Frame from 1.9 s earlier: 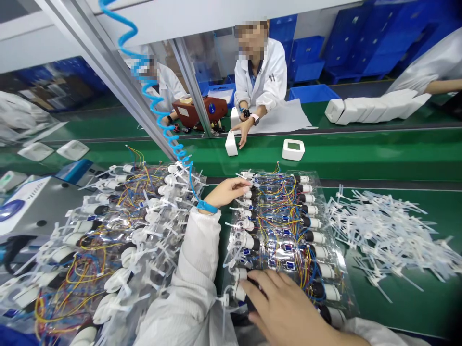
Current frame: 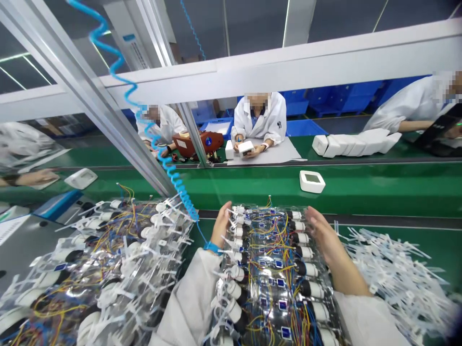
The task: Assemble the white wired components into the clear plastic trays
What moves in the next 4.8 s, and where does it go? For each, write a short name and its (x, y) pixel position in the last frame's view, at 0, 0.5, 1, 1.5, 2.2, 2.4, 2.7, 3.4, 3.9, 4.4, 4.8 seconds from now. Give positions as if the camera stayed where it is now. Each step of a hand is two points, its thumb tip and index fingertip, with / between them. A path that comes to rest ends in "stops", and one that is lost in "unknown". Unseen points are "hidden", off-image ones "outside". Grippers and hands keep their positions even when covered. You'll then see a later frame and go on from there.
clear plastic tray of white wired components: (269, 277) (266, 257) (263, 251) (262, 246) stops

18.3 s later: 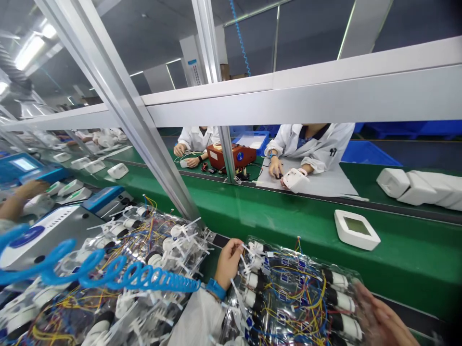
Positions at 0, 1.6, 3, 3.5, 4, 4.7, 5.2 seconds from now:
clear plastic tray of white wired components: (290, 319) (291, 320) (285, 294) (284, 276) (294, 332) (285, 344) (283, 342)
left hand: (245, 245)/(245, 248) (246, 245)/(245, 248) (245, 243)/(246, 247) (245, 244)/(246, 246) (244, 245)/(250, 239) (245, 247)/(238, 237) (284, 282)/(289, 265)

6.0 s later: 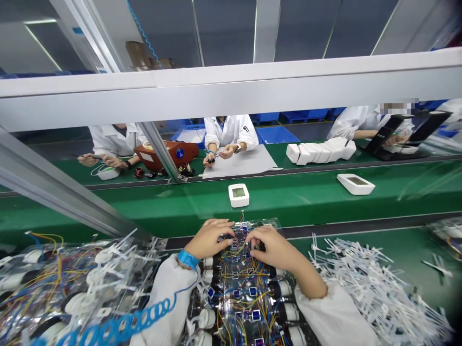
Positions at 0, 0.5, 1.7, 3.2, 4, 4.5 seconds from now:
left hand: (232, 243)/(235, 239) (234, 242)/(237, 226) (235, 254)/(237, 252) (231, 275)/(236, 261) (236, 277)/(229, 278) (235, 282)/(233, 278)
right hand: (253, 252)/(246, 245) (266, 243)/(253, 227) (252, 256)/(247, 254) (255, 277)/(247, 255) (267, 291)/(249, 255) (264, 300)/(241, 255)

